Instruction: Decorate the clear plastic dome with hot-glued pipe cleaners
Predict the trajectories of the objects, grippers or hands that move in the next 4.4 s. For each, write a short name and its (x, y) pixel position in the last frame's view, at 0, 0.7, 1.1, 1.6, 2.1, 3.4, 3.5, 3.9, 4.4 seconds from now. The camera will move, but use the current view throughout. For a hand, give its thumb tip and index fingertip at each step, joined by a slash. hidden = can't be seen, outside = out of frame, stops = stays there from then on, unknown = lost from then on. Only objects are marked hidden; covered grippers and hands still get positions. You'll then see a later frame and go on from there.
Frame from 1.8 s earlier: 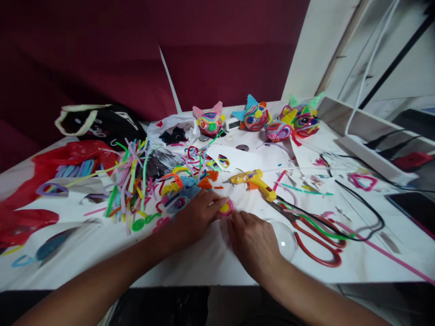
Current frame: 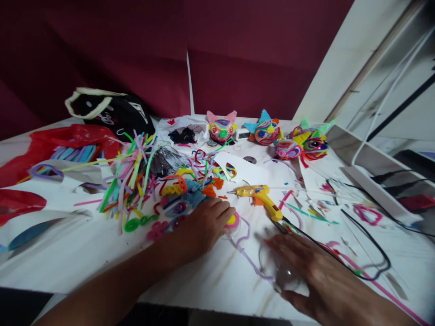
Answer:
clear dome with yellow, pink and lilac pipe cleaner coil: (231, 220) (231, 220) (232, 220) (230, 215) (253, 212) (256, 223) stops
plain clear plastic dome: (279, 264) (275, 175) stops
left hand: (230, 229)/(238, 217) (231, 232)/(238, 212) (233, 240)/(238, 210) (233, 233)/(237, 204) (257, 230)/(265, 199) (259, 243)/(260, 215) (259, 244)/(262, 215) (263, 247)/(263, 215) (259, 247)/(261, 208)
right hand: (286, 283)/(267, 244) (270, 180)/(273, 166) (257, 237)/(251, 231) (273, 220)/(265, 211) (282, 211)/(269, 199) (268, 233)/(267, 231) (267, 233)/(266, 231) (267, 234)/(270, 232) (268, 236)/(271, 231)

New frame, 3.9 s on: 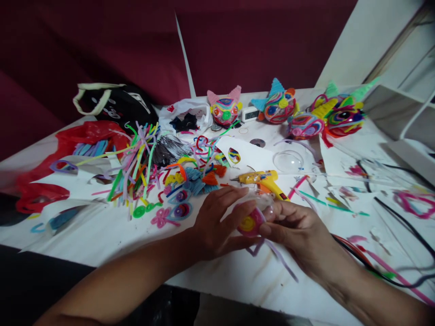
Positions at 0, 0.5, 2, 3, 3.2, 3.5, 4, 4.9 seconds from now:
clear dome with yellow, pink and lilac pipe cleaner coil: (249, 217) (250, 217) (246, 240) (250, 238) (250, 243) (247, 238) (247, 233) (250, 236)
left hand: (258, 242)/(256, 207) (254, 240)/(251, 200) (254, 240)/(241, 220) (253, 236)/(248, 221) (258, 243)/(244, 235) (255, 238)/(237, 227) (250, 231)/(236, 222) (253, 230)/(247, 220)
right hand: (261, 229)/(266, 226) (261, 232)/(267, 225) (253, 254)/(257, 240) (256, 246)/(262, 242) (255, 255)/(261, 248) (253, 247)/(256, 240) (254, 241)/(259, 235) (255, 240)/(260, 238)

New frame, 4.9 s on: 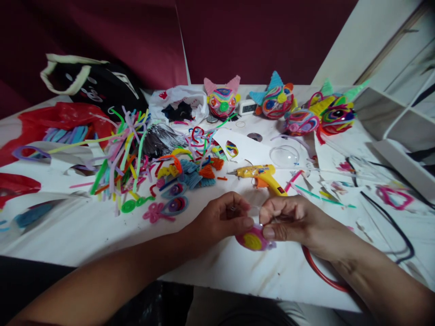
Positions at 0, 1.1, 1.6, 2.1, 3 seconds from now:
clear dome with yellow, pink and lilac pipe cleaner coil: (253, 229) (234, 203) (233, 202) (227, 191) (232, 205)
yellow hot glue gun: (264, 174) (263, 174) (277, 159) (330, 135) (279, 159)
left hand: (257, 223)/(248, 213) (235, 197)/(220, 192) (234, 196)/(220, 193) (229, 188)/(217, 185) (232, 202)/(222, 196)
right hand: (259, 233)/(263, 231) (269, 186)/(274, 189) (283, 177)/(288, 179) (318, 174)/(337, 161) (287, 182)/(291, 174)

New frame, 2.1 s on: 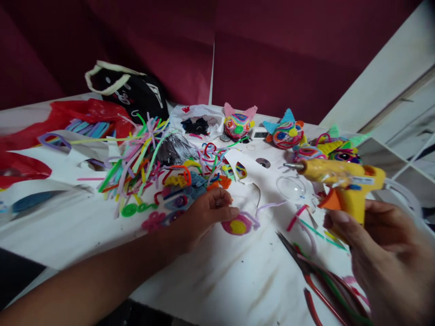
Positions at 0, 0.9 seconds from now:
clear dome with yellow, pink and lilac pipe cleaner coil: (239, 215) (245, 232)
yellow hot glue gun: (345, 179) (292, 191)
left hand: (243, 212)/(228, 206) (247, 230)/(234, 219)
right hand: (333, 216)/(352, 205) (301, 217)/(303, 209)

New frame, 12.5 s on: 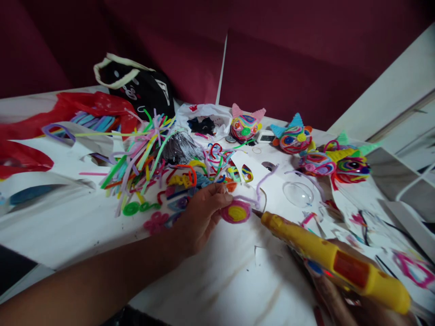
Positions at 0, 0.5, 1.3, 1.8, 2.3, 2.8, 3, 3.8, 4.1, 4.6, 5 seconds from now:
clear dome with yellow, pink and lilac pipe cleaner coil: (239, 206) (239, 207) (231, 195) (234, 200) (239, 208) (240, 208) (240, 208) (241, 209) (240, 208) (236, 204) (232, 205)
yellow hot glue gun: (325, 254) (316, 240) (303, 220) (275, 226) (269, 239) stops
left hand: (236, 197)/(222, 201) (236, 197)/(221, 201) (230, 185)/(218, 188) (231, 191)/(217, 193) (235, 204)/(221, 201) (237, 206)/(223, 201) (237, 207)/(222, 203) (238, 207)/(223, 204) (236, 205)/(221, 204) (231, 199)/(216, 198) (228, 195)/(211, 195)

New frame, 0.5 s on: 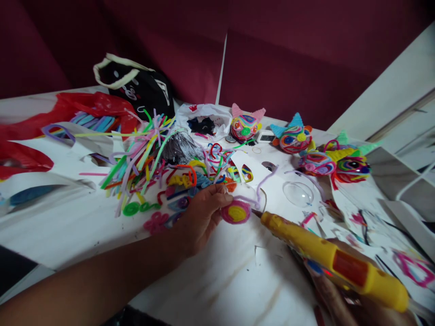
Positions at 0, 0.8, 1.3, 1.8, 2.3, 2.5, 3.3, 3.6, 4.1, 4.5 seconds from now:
clear dome with yellow, pink and lilac pipe cleaner coil: (239, 207) (231, 195) (234, 200) (239, 208) (240, 208) (240, 208) (241, 209) (240, 208) (236, 204) (232, 205)
yellow hot glue gun: (316, 239) (303, 220) (275, 226) (269, 239) stops
left hand: (236, 197)/(221, 201) (230, 185)/(218, 188) (231, 191)/(217, 193) (235, 204)/(221, 201) (237, 206)/(223, 201) (237, 207)/(222, 203) (238, 207)/(223, 203) (236, 205)/(221, 204) (231, 199)/(216, 198) (228, 195)/(211, 195)

